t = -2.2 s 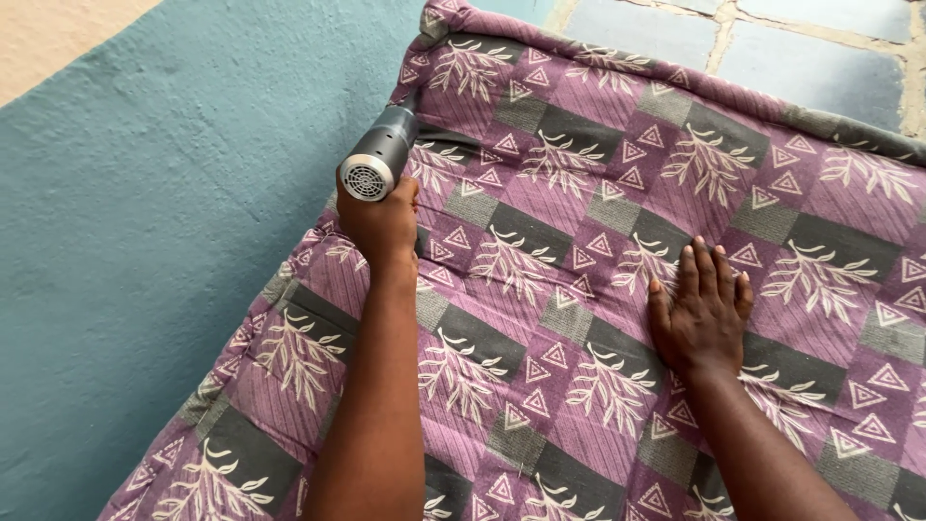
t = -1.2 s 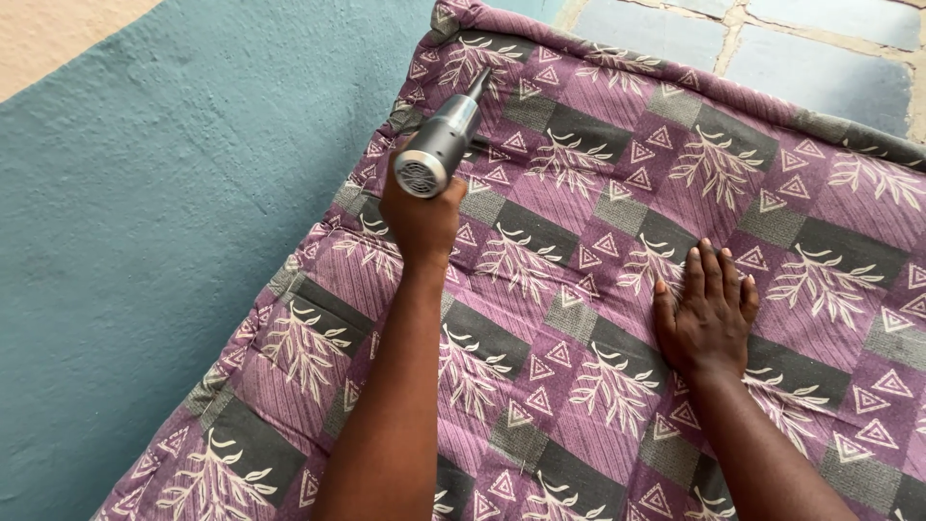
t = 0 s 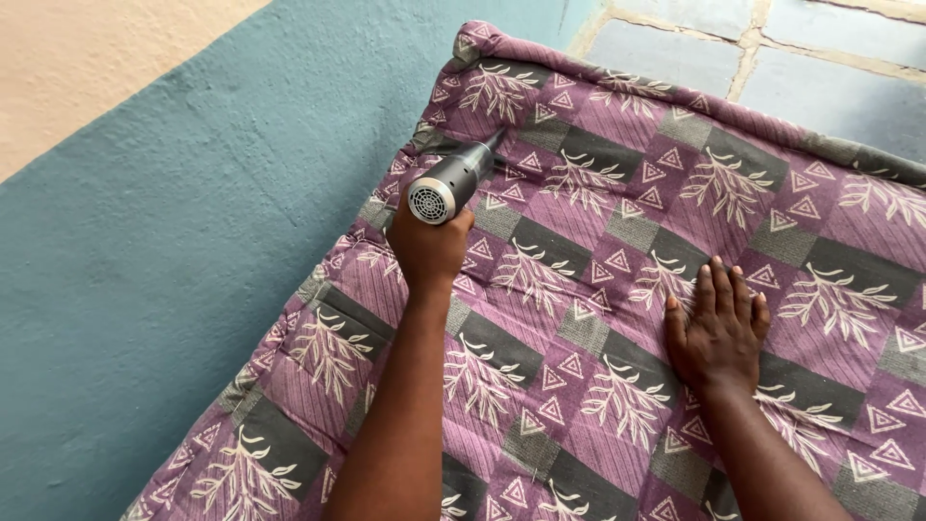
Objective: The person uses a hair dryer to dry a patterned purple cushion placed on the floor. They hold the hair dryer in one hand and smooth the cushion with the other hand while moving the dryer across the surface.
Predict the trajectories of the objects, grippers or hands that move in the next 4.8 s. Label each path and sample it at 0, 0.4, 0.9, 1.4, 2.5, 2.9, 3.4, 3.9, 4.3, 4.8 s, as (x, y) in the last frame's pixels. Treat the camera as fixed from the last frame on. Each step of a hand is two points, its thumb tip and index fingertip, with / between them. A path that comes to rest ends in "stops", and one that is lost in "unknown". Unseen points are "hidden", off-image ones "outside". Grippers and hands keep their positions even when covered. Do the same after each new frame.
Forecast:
gray and silver handheld dryer: (453, 181) (418, 191) (439, 197) (514, 201) (494, 185) (523, 202) (453, 189) (526, 211) (571, 210) (607, 129)
left hand: (465, 208)/(427, 173) (441, 217)/(398, 191) (462, 224)/(422, 192) (523, 235)/(494, 183) (510, 217)/(476, 167) (531, 232)/(506, 180) (461, 223)/(443, 197) (524, 244)/(516, 198) (575, 246)/(555, 195) (603, 162)/(583, 120)
right hand: (677, 302)/(710, 264) (676, 303)/(709, 264) (674, 301)/(707, 264) (674, 301)/(707, 262) (675, 300)/(708, 263) (674, 301)/(706, 263) (673, 302)/(705, 264) (674, 301)/(706, 263) (677, 303)/(710, 265) (753, 330)/(781, 285)

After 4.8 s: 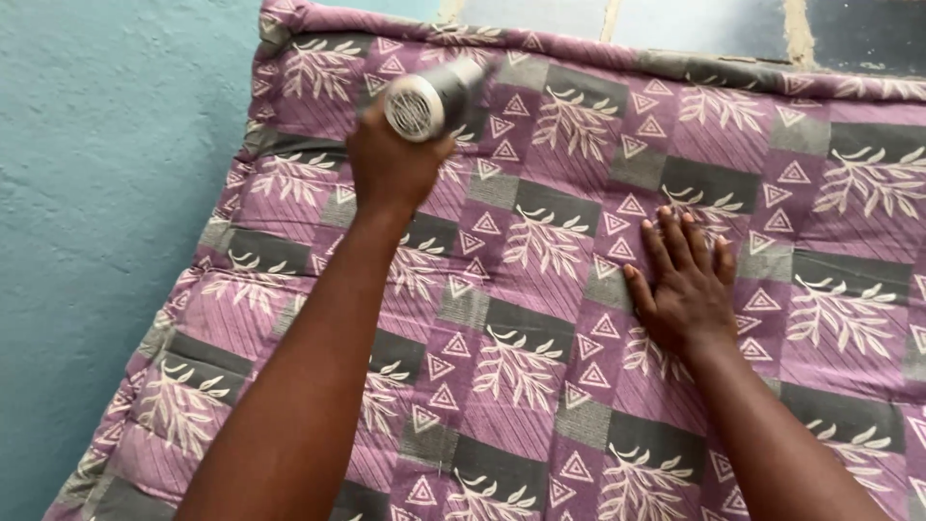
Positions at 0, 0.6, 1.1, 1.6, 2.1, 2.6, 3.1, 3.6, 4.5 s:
gray and silver handheld dryer: (438, 97) (493, 98) (480, 137) (443, 170) (450, 170) (414, 177) (406, 195) (397, 183) (441, 176)
left hand: (444, 133)/(412, 92) (499, 132)/(479, 97) (488, 175)/(453, 127) (472, 203)/(439, 178) (469, 208)/(432, 157) (430, 216)/(403, 182) (409, 230)/(391, 188) (408, 225)/(392, 192) (459, 216)/(426, 173)

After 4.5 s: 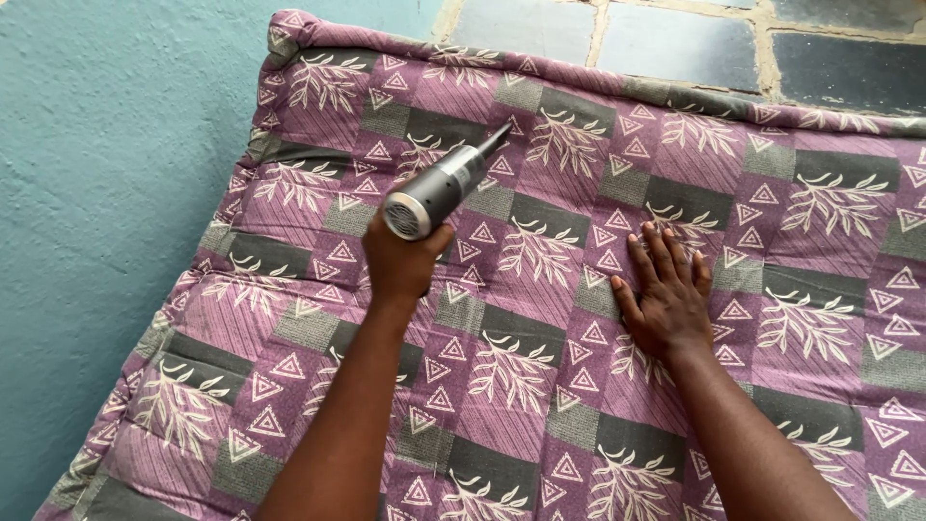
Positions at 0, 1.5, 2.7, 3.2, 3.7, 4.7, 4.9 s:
gray and silver handheld dryer: (437, 190) (506, 210) (465, 208) (440, 196) (477, 219) (523, 201) (516, 203)
left hand: (453, 230)/(422, 186) (502, 239)/(490, 187) (462, 247)/(457, 189) (442, 239)/(435, 185) (469, 256)/(468, 199) (522, 231)/(509, 178) (514, 239)/(503, 182)

